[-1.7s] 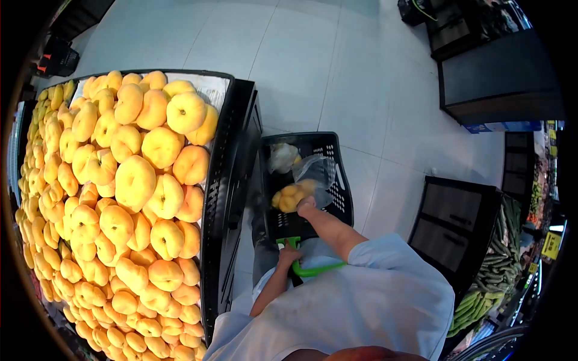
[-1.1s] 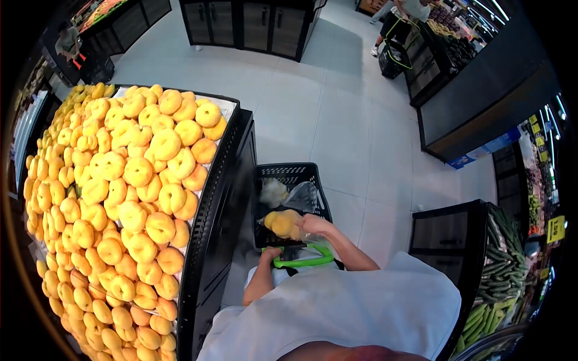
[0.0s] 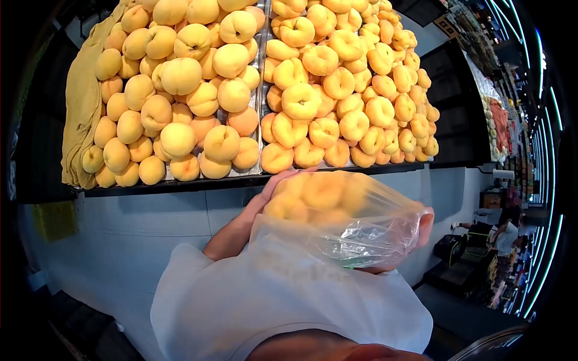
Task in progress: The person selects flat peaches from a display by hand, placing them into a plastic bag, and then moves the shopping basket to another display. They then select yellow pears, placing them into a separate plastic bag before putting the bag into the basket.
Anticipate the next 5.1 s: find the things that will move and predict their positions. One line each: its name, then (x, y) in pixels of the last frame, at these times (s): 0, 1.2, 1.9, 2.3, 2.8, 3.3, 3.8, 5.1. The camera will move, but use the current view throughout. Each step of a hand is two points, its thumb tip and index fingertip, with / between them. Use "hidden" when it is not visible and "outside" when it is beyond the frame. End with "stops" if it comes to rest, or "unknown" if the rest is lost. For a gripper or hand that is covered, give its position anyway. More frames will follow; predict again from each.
clear plastic bag of flat peaches: (336, 215) (407, 166) (404, 150) (414, 144) (425, 143) (410, 132) (409, 134) (437, 115)
left hand: (297, 171)/(319, 172) (364, 164)/(359, 161) (372, 161)/(363, 158) (417, 120)/(403, 101) (418, 130)/(425, 118) (396, 105)/(390, 109) (395, 105)/(392, 109) (438, 113)/(436, 115)
right hand: (429, 213)/(408, 216) (459, 149)/(449, 153) (439, 115)/(441, 136) (431, 113)/(428, 131) (442, 125)/(438, 136) (518, 165)/(524, 157) (513, 157)/(517, 147) (442, 134)/(441, 126)

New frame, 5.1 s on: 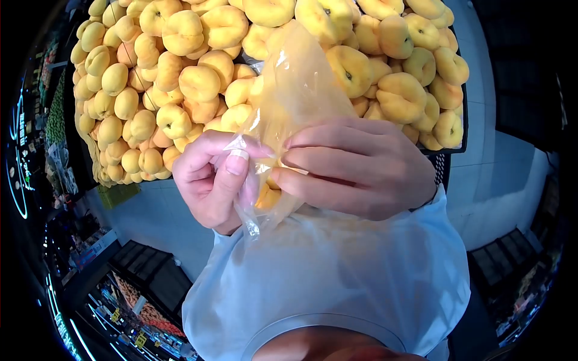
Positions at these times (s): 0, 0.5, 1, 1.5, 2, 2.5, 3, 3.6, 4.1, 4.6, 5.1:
clear plastic bag of flat peaches: (289, 135) (299, 181) (295, 184) (282, 195) (285, 189) (288, 188) (302, 180) (310, 180) (294, 190) (283, 195) (283, 214)
yellow flat peach: hidden hidden hidden hidden hidden (309, 171) (426, 86) outside outside outside outside
left hand: (230, 156)/(250, 152) (239, 155)/(257, 156) (236, 170)/(251, 170) (240, 168)/(235, 131) (251, 149)/(243, 113) (264, 144)/(272, 134) (248, 140)/(257, 137) (251, 145)/(260, 142) (241, 151)/(250, 145) (238, 145)/(249, 140) (229, 157)/(248, 150)
right hand: (307, 190)/(298, 172) (317, 172)/(314, 164) (306, 199)/(272, 169) (286, 197)/(297, 173) (287, 187)/(288, 159) (313, 185)/(299, 149) (473, 94)/(427, 53) outside outside (317, 200)/(325, 188) (289, 192)/(291, 166)

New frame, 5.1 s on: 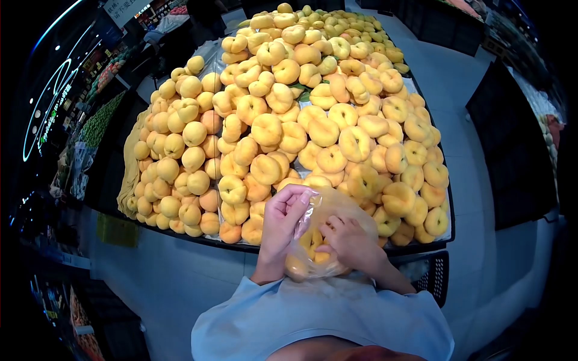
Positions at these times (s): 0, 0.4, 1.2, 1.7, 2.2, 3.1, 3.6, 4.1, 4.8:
clear plastic bag of flat peaches: (327, 236) (328, 243) (328, 252) (328, 246) (333, 244) (330, 237) (326, 241) (326, 239) (333, 245)
yellow flat peach: hidden hidden hidden hidden (338, 238) (398, 123) (338, 107) (320, 99) (325, 104)
left hand: (308, 195)/(317, 195) (303, 195)/(312, 195) (327, 252)/(333, 236) (324, 206)/(324, 210) (327, 202)/(327, 207) (308, 201)/(310, 206) (306, 204)/(309, 210) (303, 203)/(305, 208) (317, 193)/(319, 200)
right hand: (319, 250)/(324, 232) (339, 254)/(341, 235) (348, 242)/(340, 234) (356, 249)/(351, 236) (359, 249)/(358, 240) (419, 124)/(394, 112) (329, 113)/(341, 92) (312, 112)/(321, 87) (322, 242)/(321, 231)

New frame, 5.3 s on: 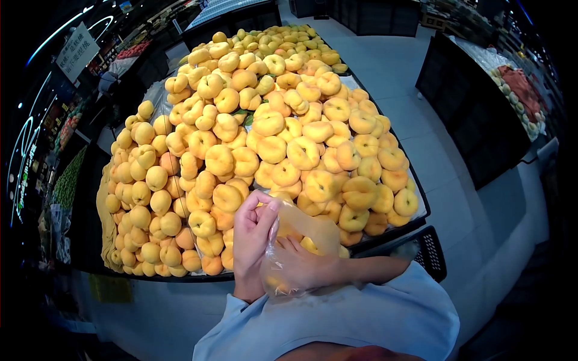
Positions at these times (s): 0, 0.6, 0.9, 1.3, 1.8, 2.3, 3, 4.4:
clear plastic bag of flat peaches: (300, 251) (299, 254) (290, 251) (275, 247) (266, 248) (280, 245) (279, 249) (283, 249)
yellow flat peach: hidden hidden hidden hidden hidden (274, 234) (264, 234) (257, 233)
left hand: (276, 202)/(277, 207) (279, 199)/(280, 204) (266, 185)/(267, 192) (252, 184)/(253, 191) (242, 195)/(247, 201) (257, 187)/(261, 193) (248, 192)/(250, 197) (244, 192)/(245, 199)
right hand: (288, 288)/(266, 262) (286, 292)/(268, 269) (279, 292)/(262, 266) (274, 284)/(258, 258) (265, 271)/(259, 233) (269, 255)/(281, 221) (264, 251)/(262, 220) (268, 249)/(257, 229)

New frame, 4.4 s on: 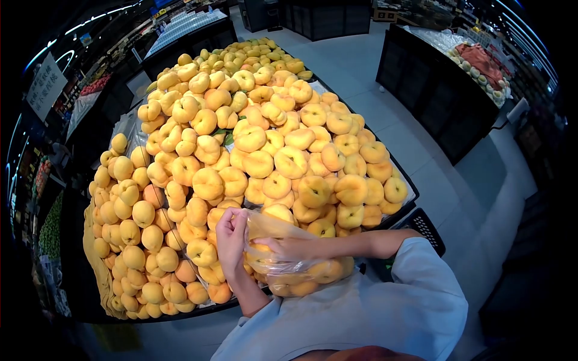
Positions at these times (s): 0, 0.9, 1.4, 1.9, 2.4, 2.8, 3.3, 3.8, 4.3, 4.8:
clear plastic bag of flat peaches: (296, 258) (297, 259) (297, 258) (299, 257) (311, 258) (308, 257) (292, 251) (289, 250) (299, 249) (303, 255)
yellow flat peach: (262, 250) (268, 249) (268, 246) (274, 235) (295, 211) (286, 201) (206, 136) (194, 126) (197, 124) (225, 154)
yellow flat peach: hidden hidden hidden hidden hidden hidden (211, 151) (198, 139) (201, 139) (236, 185)
left hand: (244, 211)/(247, 217) (245, 217)/(248, 221) (244, 215)/(246, 220) (251, 213)/(252, 218) (273, 215)/(276, 219) (274, 216)/(278, 219) (263, 223)/(268, 228) stops
right hand: (276, 263)/(260, 246) (275, 263)/(261, 243) (280, 255)/(263, 245) (284, 254)/(275, 228) (293, 236)/(308, 198) (291, 218)/(291, 195) (216, 159)/(203, 126) (198, 150)/(192, 117) (203, 150)/(197, 114) (247, 208)/(231, 166)

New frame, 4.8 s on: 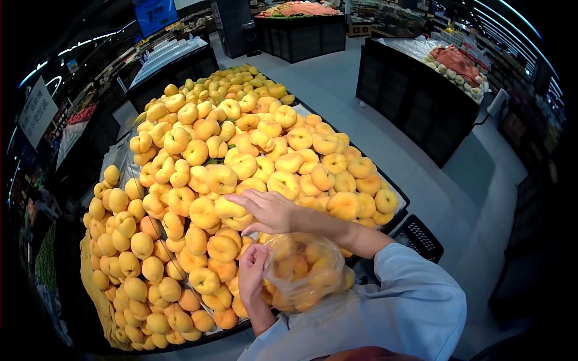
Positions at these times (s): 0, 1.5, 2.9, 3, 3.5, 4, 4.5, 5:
clear plastic bag of flat peaches: (305, 273) (322, 274) (328, 276) stops
yellow flat peach: (235, 212) (247, 229) stops
left hand: (264, 247)/(269, 250) (297, 248)/(301, 252) (301, 237)/(306, 244) (304, 239)/(309, 245) (316, 238)/(321, 244) (319, 239)/(324, 244) (323, 241)/(327, 247) (332, 244)/(335, 248)
right hand: (247, 233)/(229, 194) (304, 280)/(300, 277) (327, 289)/(314, 273) (328, 291)/(314, 275) (334, 286)/(329, 258) (338, 289)/(329, 259) (342, 292)/(329, 265) (350, 292)/(328, 280)

